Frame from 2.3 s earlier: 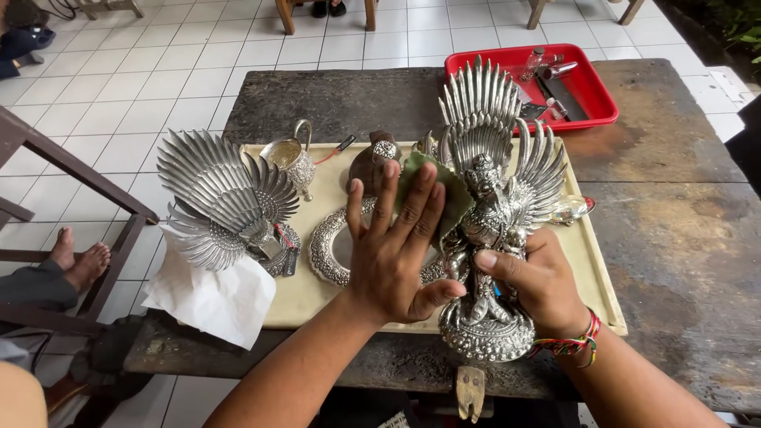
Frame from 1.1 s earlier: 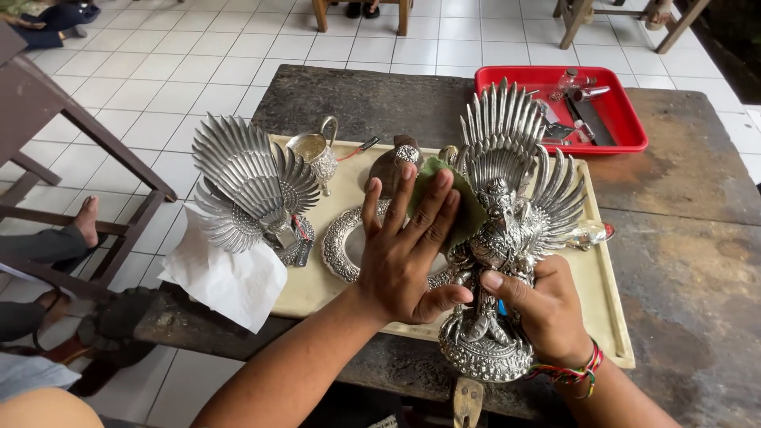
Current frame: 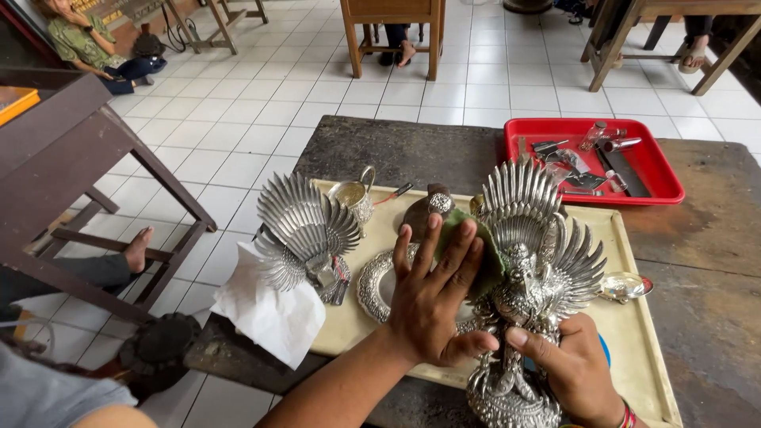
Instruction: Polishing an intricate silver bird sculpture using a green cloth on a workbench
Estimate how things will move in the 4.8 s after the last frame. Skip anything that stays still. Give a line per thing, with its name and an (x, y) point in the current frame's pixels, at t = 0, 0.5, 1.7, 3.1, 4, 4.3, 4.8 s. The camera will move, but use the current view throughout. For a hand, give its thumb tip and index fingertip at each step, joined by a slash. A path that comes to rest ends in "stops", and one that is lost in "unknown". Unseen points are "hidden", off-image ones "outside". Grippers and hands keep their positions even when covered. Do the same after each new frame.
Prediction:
silver winged bird sculpture: (524, 300) (536, 282) (539, 275) (516, 286) (546, 269) (532, 276) (568, 266)
green polishing cloth: (473, 251) (489, 245) (488, 241) (461, 237) (495, 244) (480, 236) (498, 248)
left hand: (488, 348)/(479, 243) (490, 343)/(490, 243) (494, 330)/(491, 232) (469, 311)/(462, 220) (494, 341)/(494, 245) (485, 323)/(477, 231) (510, 349)/(518, 254)
right hand: (507, 335)/(507, 338) (525, 323)/(518, 329) (527, 315)/(574, 342) (492, 329)/(552, 350) (533, 308)/(568, 341) (519, 317)/(557, 350) (555, 304)/(544, 315)

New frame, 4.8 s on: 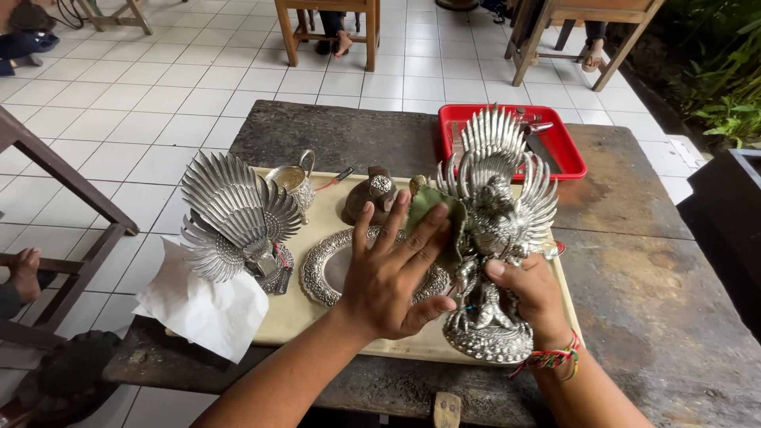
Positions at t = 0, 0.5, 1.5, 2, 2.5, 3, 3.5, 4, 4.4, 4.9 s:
silver winged bird sculpture: (496, 232) (496, 237) (472, 252) (480, 248) (483, 253) (495, 242) (511, 239) (517, 241) (505, 241) (506, 237)
green polishing cloth: (434, 218) (437, 223) (423, 199) (424, 212) (433, 202) (443, 210) (454, 230) (456, 230) (447, 219) (449, 229)
left hand: (449, 308)/(452, 223) (449, 314)/(452, 223) (428, 280)/(422, 189) (434, 305)/(448, 221) (440, 286)/(431, 198) (455, 309)/(449, 218) (454, 326)/(463, 233) (451, 320)/(461, 231) (443, 303)/(445, 219) (452, 320)/(467, 247)
right hand: (486, 267)/(477, 278) (484, 275)/(474, 271) (469, 287)/(486, 301) (473, 286)/(505, 297) (476, 293)/(504, 303) (490, 275)/(474, 259) (502, 273)/(491, 232) (506, 283)/(490, 245) (493, 283)/(476, 267) (495, 274)/(479, 263)

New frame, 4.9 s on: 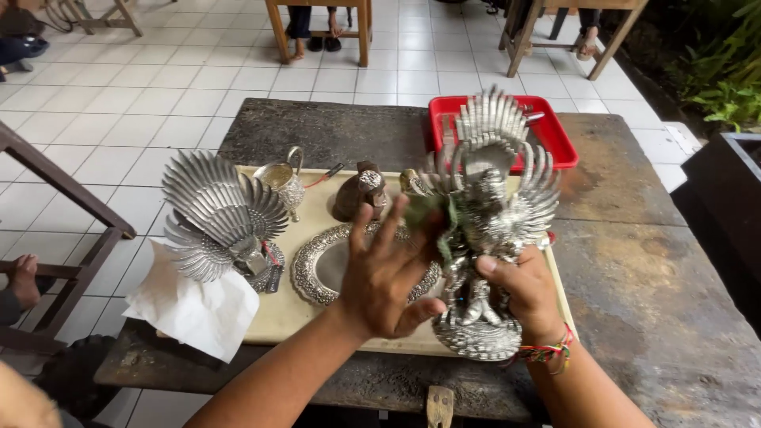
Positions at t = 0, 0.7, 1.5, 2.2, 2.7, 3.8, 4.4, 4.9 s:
silver winged bird sculpture: (490, 225) (486, 220) (470, 206) (481, 210) (477, 219) (484, 220) (468, 234) (468, 231)
green polishing cloth: (432, 219) (430, 218) (416, 194) (427, 194) (424, 197) (427, 197) (415, 191) (413, 194)
left hand: (434, 310)/(452, 237) (433, 304)/(444, 241) (416, 282)/(427, 226) (431, 286)/(443, 206) (428, 288)/(432, 207) (429, 294)/(438, 210) (415, 277)/(409, 196) (418, 282)/(411, 203)
right hand: (479, 263)/(464, 252) (476, 259)/(460, 258) (461, 242)/(481, 273) (470, 246)/(458, 255) (466, 259)/(458, 269) (477, 258)/(460, 251) (457, 274)/(441, 243) (459, 271)/(457, 274)

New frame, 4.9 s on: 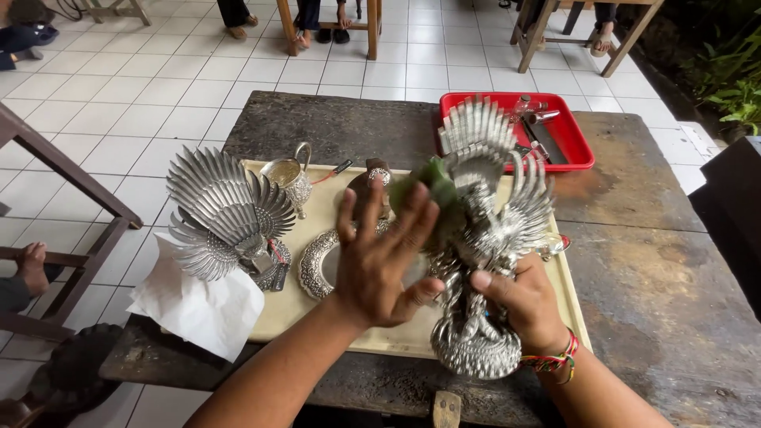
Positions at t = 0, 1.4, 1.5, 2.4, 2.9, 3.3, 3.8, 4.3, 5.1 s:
silver winged bird sculpture: (484, 238) (475, 243) (480, 237) (498, 232) (491, 237) (473, 246) (460, 258) (457, 259) (455, 263)
green polishing cloth: (429, 199) (425, 182) (428, 194) (440, 204) (431, 216) (420, 201) (402, 229) (403, 234) (397, 235)
left hand: (432, 290)/(426, 207) (430, 270)/(424, 187) (432, 295)/(431, 206) (443, 299)/(443, 208) (424, 300)/(430, 223) (417, 233)/(418, 205) (401, 235)/(373, 202) (406, 242)/(403, 219) (399, 238)/(388, 219)
right hand: (473, 279)/(471, 281) (465, 280)/(453, 265) (471, 274)/(488, 295) (484, 268)/(477, 274) (485, 274)/(467, 249) (467, 282)/(455, 263) (452, 290)/(439, 265) (450, 289)/(440, 272) (446, 299)/(486, 301)

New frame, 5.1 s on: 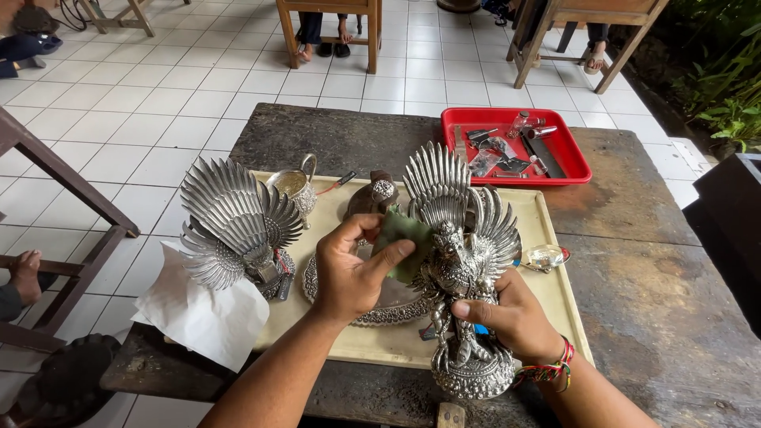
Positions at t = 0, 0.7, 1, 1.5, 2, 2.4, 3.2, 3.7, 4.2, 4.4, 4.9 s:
silver winged bird sculpture: (459, 271) (450, 281) (457, 270) (453, 277) (453, 278) (454, 277) (454, 281) (461, 271) (473, 264) (486, 255) (494, 252)
green polishing cloth: (403, 243) (396, 240) (397, 249) (388, 230) (398, 245) (397, 244) (395, 248) (400, 243) (380, 223) (376, 227) (365, 265)
left hand: (406, 245)/(394, 227) (403, 240)/(398, 249) (414, 258)/(407, 241) (395, 236)/(380, 235) (407, 258)/(403, 239) (404, 250)/(405, 231) (412, 258)/(408, 245) (421, 267)/(415, 259) (377, 226)/(392, 235) (381, 228)/(388, 240) (389, 252)/(373, 260)
right hand: (451, 306)/(490, 309) (451, 320)/(479, 308) (457, 304)/(446, 290) (443, 314)/(453, 316) (449, 311)/(443, 300) (450, 313)/(453, 318) (451, 313)/(439, 274) (468, 306)/(449, 287) (478, 281)/(486, 270) (495, 279)/(487, 265) (512, 274)/(474, 284)

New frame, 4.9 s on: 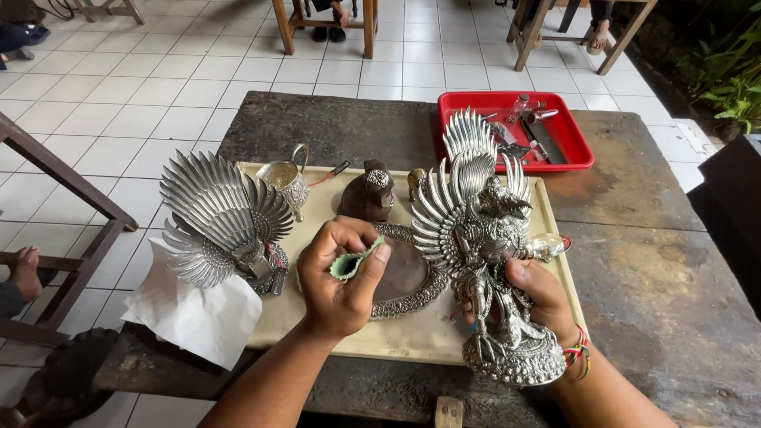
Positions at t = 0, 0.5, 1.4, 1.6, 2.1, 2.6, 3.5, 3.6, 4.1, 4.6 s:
silver winged bird sculpture: (490, 244) (488, 247) (478, 242) (469, 249) (478, 236) (483, 233) (470, 242) (468, 250) (475, 241) (474, 240)
green polishing cloth: (354, 260) (362, 270) (384, 246) (405, 239) (431, 209) (439, 239) (417, 217) (412, 202) (422, 195) (416, 189)
left hand: (380, 247)/(363, 256) (385, 261)/(371, 265) (385, 248)/(385, 237) (412, 266)/(413, 257) (423, 268)/(443, 241) (423, 273)/(449, 255) (415, 255)/(427, 241) (430, 270)/(413, 205) (419, 273)/(428, 208) (422, 275)/(428, 215)
right hand: (509, 267)/(470, 277) (501, 272)/(480, 280) (489, 269)/(471, 271) (477, 278)/(505, 300) (488, 262)/(497, 272) (495, 251)/(503, 268) (476, 270)/(485, 281) (467, 280)/(473, 299) (469, 273)/(505, 297) (467, 273)/(486, 306)

